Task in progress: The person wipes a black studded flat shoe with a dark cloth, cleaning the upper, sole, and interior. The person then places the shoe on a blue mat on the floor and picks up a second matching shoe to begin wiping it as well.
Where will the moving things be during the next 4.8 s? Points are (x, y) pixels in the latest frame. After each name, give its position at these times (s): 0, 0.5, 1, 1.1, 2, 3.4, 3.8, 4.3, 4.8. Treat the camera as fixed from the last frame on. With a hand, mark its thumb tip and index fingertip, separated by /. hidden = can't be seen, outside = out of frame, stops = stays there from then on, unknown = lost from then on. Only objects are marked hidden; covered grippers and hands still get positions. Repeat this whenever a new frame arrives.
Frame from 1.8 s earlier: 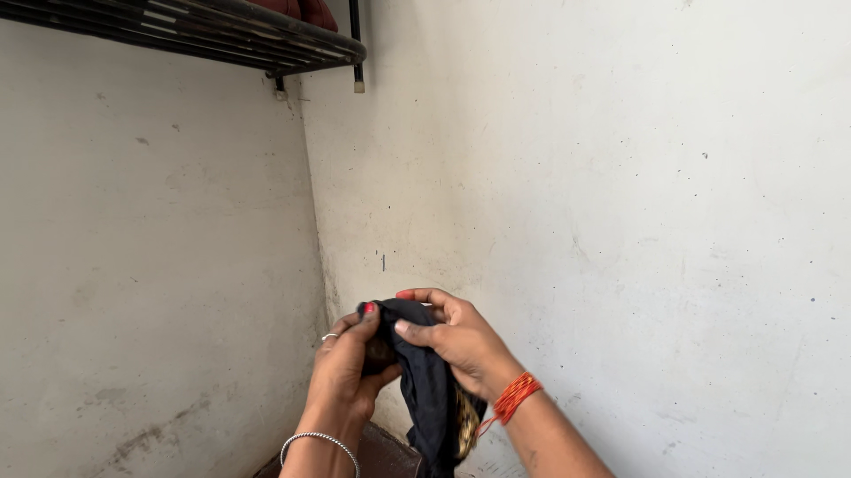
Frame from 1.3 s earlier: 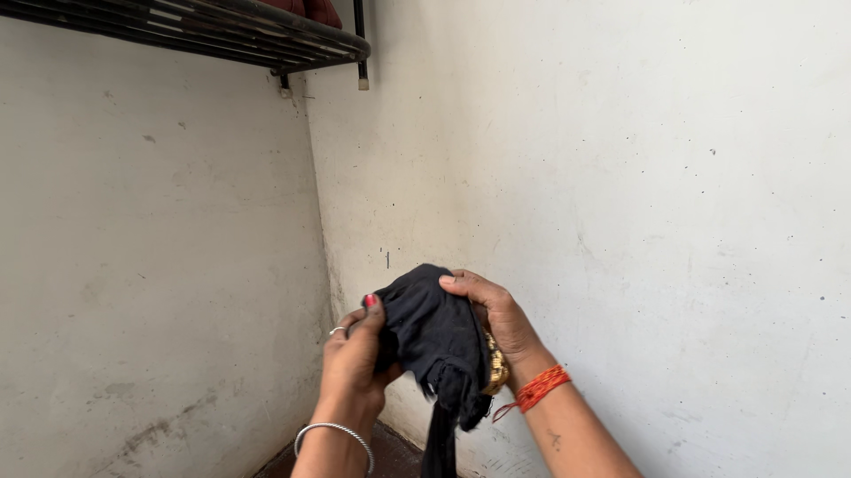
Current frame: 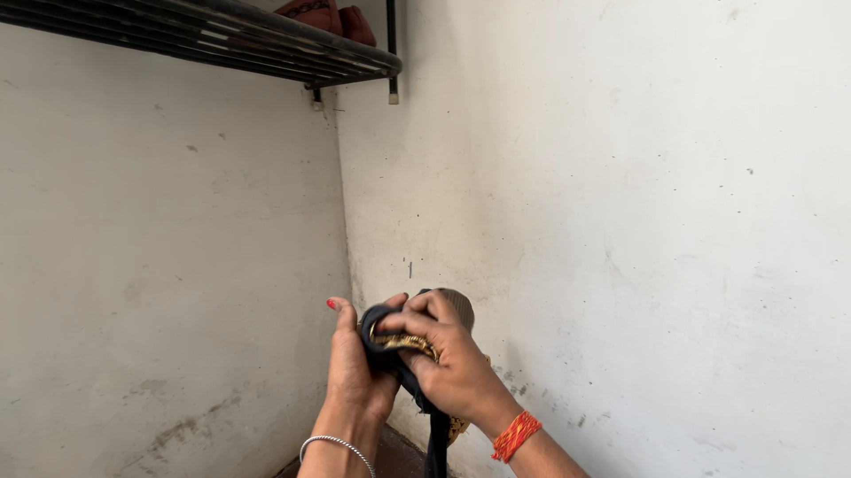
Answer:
black studded flat shoe: (445, 316) (392, 349) (440, 324) (440, 326) hidden (434, 354) (425, 361) (403, 342) (410, 365)
dark cloth with gold trim: (410, 361) (418, 370) (395, 355) (396, 356) (413, 352) (465, 359) (463, 364) (445, 364) (432, 356)
left hand: (328, 303)/(405, 298) (344, 298)/(411, 320) (310, 294)/(380, 298) (318, 291)/(379, 298) (340, 281)/(398, 294) (424, 292)/(417, 294) (423, 306)/(426, 332) (388, 290)/(390, 295) (397, 287)/(403, 302)
right hand: (408, 359)/(380, 336) (408, 333)/(405, 309) (415, 383)/(365, 363) (420, 383)/(374, 354) (419, 369)/(384, 333) (440, 322)/(440, 287) (438, 319)/(433, 289) (442, 344)/(416, 305) (404, 346)/(401, 297)

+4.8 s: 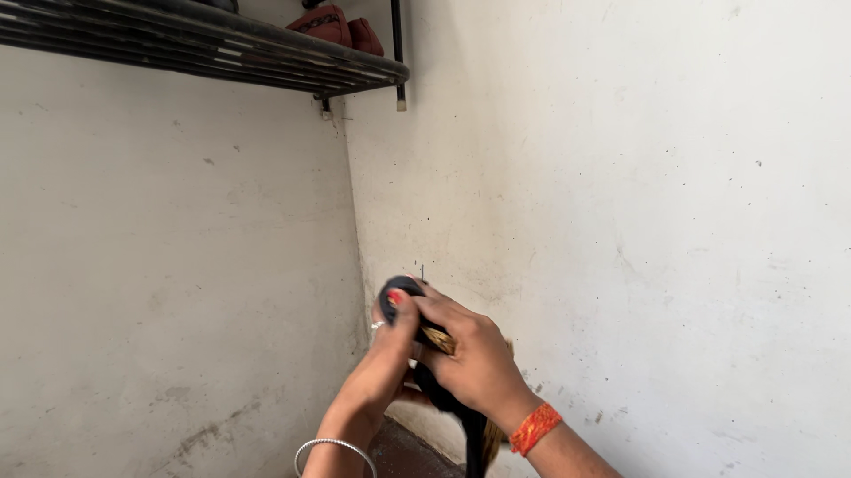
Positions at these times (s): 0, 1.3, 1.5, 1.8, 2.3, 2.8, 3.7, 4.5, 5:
black studded flat shoe: (418, 365) (412, 340) (418, 325) (435, 323) (441, 317) (479, 330) (422, 310) (406, 299) (432, 314)
dark cloth with gold trim: (439, 356) (480, 341) (514, 351) (532, 356) (521, 358) (535, 336) (506, 333) (426, 344) (466, 375)
left hand: (402, 288)/(408, 303) (316, 347)/(366, 342) (315, 340)/(355, 333) (335, 313)/(369, 317) (355, 313)/(386, 305) (439, 369)/(489, 360) (408, 288)/(414, 298) (382, 296)/(391, 304) (402, 301)/(419, 303)
right hand: (411, 347)/(406, 298) (492, 343)/(457, 314) (498, 308)/(513, 276) (518, 311)/(548, 292) (525, 313)/(535, 288) (539, 295)/(560, 273) (481, 284)/(483, 254) (407, 347)/(400, 348) (439, 332)/(430, 328)

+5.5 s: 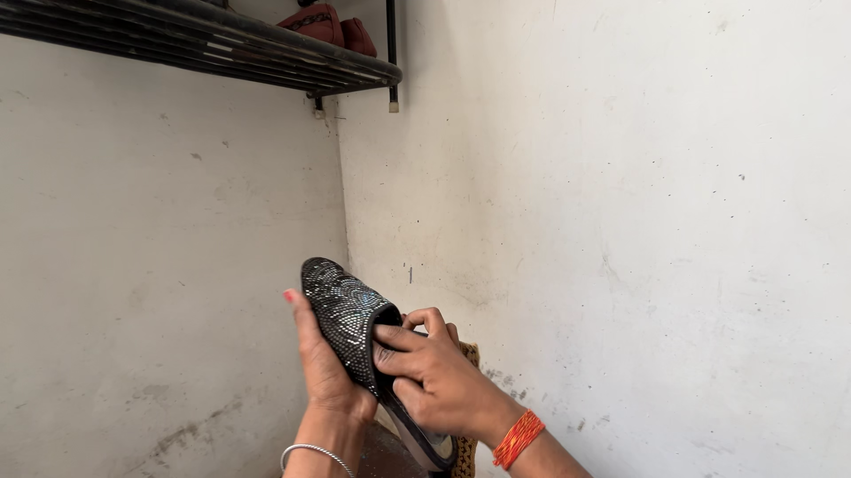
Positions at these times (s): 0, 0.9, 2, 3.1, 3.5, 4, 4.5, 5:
black studded flat shoe: (368, 348) (415, 327) (395, 353) (422, 366) (407, 367) (381, 358) (401, 362) (400, 360)
dark cloth with gold trim: (463, 385) (474, 434) (497, 368) (477, 369) (477, 371) (462, 394) (432, 355) (435, 348)
left hand: (287, 291)/(350, 289) (398, 277)/(376, 261) (349, 289)/(388, 300) (377, 294)/(410, 299) (360, 300)/(395, 307) (323, 302)/(366, 306) (361, 300)/(389, 311) (363, 300)/(387, 306)
right hand: (396, 383)/(370, 367) (426, 349)/(414, 346) (482, 330)/(487, 316) (463, 292)/(466, 295) (457, 303)/(448, 313) (414, 374)/(405, 355) (421, 361)/(414, 331) (418, 347)/(417, 327)

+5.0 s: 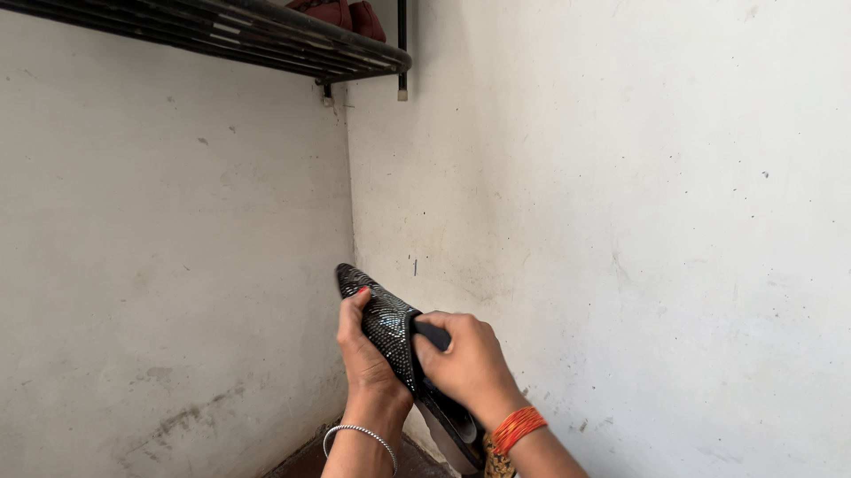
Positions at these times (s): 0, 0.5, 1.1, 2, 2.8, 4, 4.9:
black studded flat shoe: (399, 353) (424, 337) (399, 354) (426, 354) (430, 323) (411, 327) (416, 333)
dark cloth with gold trim: (436, 343) (473, 367) (459, 391) (488, 384) (466, 411) (506, 364) (521, 394)
left hand: (364, 290)/(388, 298) (402, 291)/(412, 295) (370, 272)/(404, 295) (384, 271)/(420, 293) (417, 258)/(379, 272) (353, 259)/(406, 264) (370, 269)/(419, 288)
right hand: (418, 340)/(418, 320) (454, 301)/(446, 308) (422, 317)/(418, 323) (442, 333)/(430, 320) (444, 320)/(438, 313) (450, 342)/(446, 315) (478, 360)/(482, 349)

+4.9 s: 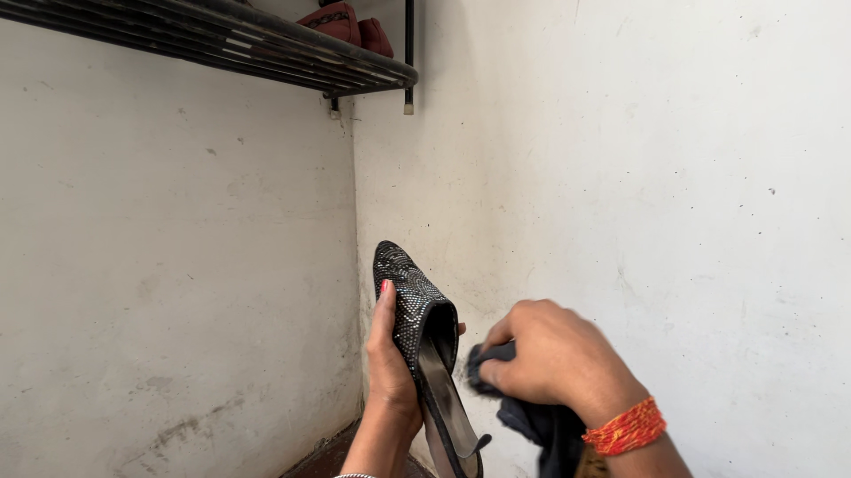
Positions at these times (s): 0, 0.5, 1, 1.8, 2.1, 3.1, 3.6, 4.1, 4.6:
black studded flat shoe: (428, 348) (417, 348) (400, 351) (382, 355) (383, 353) (402, 318) (412, 313) (382, 336) (416, 330)
dark cloth with gold trim: (535, 412) (509, 398) (460, 385) (430, 362) (434, 367) (471, 450) (462, 432) (399, 332) (445, 346)
left hand: (383, 283)/(431, 302) (376, 286)/(414, 288) (359, 290)/(403, 298) (337, 298)/(384, 302) (338, 300)/(384, 303) (359, 293)/(426, 325) (360, 290)/(421, 312) (319, 289)/(381, 298) (371, 285)/(439, 308)
right hand: (491, 376)/(494, 364) (454, 358)/(444, 331) (449, 378)/(433, 337) (396, 391)/(397, 327) (423, 374)/(401, 333) (399, 327)/(408, 316) (399, 328)/(419, 347) (405, 351)/(389, 328) (435, 327)/(424, 317)

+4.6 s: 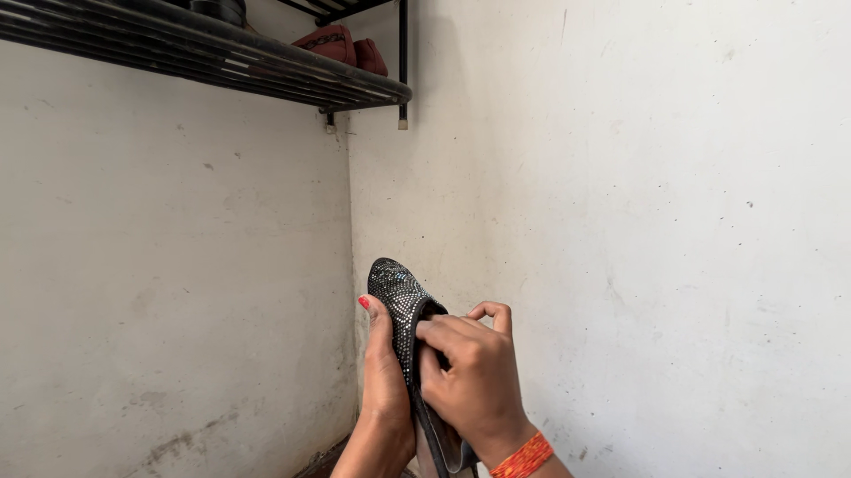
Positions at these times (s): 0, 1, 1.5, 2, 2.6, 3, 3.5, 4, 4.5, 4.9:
black studded flat shoe: (410, 343) (435, 340) (436, 345) (434, 352) (397, 349) (402, 351) (441, 333) (395, 339) (374, 333) (422, 360)
dark cloth with gold trim: (439, 358) (467, 337) (466, 341) (470, 345) (427, 352) (436, 353) (467, 335) (441, 364) (489, 381) (496, 378)
left hand: (365, 298)/(433, 320) (403, 298)/(422, 308) (405, 301)/(458, 324) (385, 297)/(449, 319) (326, 287)/(382, 291) (348, 297)/(403, 303) (415, 306)/(427, 310) (363, 294)/(361, 293) (327, 277)/(357, 284) (374, 282)/(441, 313)
right hand: (428, 340)/(417, 329) (435, 330)/(433, 326) (436, 332)/(443, 315) (444, 332)/(471, 330) (420, 355)/(468, 347) (414, 358)/(436, 329) (448, 335)/(469, 335) (422, 351)/(439, 343) (468, 339)/(498, 320) (514, 301)/(519, 300)

